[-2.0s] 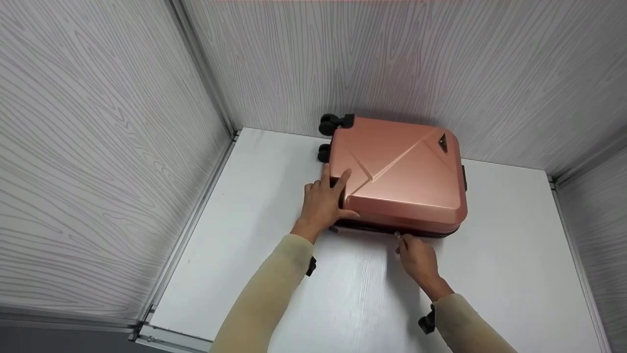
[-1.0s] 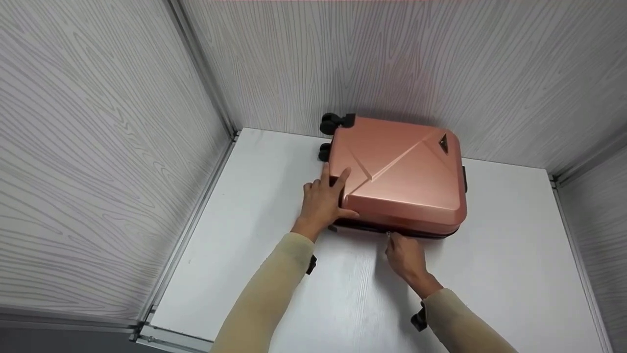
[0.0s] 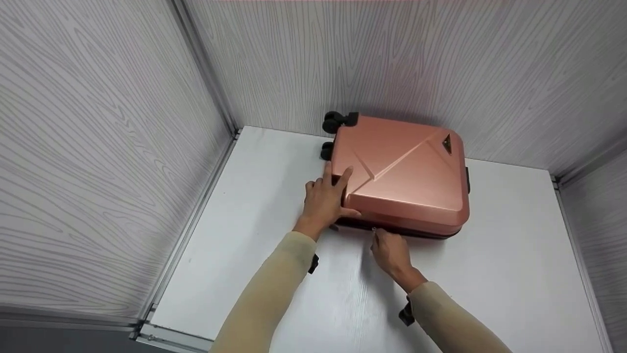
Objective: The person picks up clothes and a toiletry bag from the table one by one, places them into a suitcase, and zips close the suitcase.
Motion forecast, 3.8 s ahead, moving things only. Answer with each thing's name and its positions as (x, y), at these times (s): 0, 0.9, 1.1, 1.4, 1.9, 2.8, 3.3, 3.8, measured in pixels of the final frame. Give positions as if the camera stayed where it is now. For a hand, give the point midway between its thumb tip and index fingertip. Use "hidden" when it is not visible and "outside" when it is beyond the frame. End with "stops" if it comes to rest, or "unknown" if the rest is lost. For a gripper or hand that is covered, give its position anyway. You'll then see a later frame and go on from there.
right hand: (370, 232) (361, 232) (362, 232) (362, 234) (350, 232) (343, 231) (352, 232) unknown

